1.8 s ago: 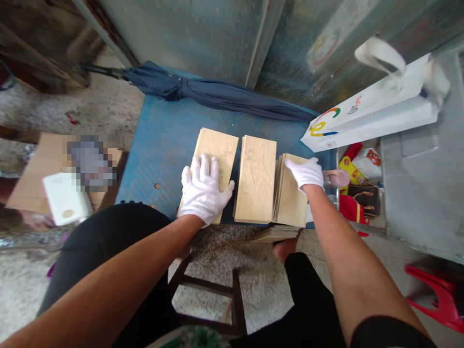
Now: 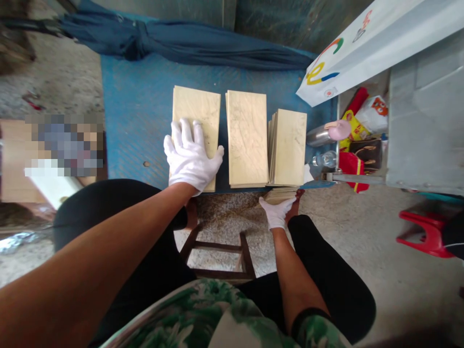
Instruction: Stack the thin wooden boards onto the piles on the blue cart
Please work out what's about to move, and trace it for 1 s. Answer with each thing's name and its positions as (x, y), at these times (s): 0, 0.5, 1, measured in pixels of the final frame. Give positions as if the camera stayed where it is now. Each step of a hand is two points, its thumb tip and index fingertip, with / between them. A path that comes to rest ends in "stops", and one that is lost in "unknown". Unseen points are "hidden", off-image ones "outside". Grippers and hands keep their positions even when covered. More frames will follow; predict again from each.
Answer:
right hand: (261, 197)/(297, 198) (262, 197)/(285, 188) (265, 195)/(295, 192)

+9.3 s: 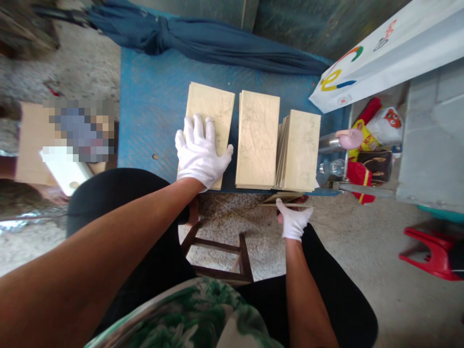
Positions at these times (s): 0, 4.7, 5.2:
thin wooden board: (289, 204) (302, 151) hidden
thin wooden board: hidden (332, 188) (315, 168)
right hand: (281, 197)/(305, 198) (337, 174)/(360, 171) unknown

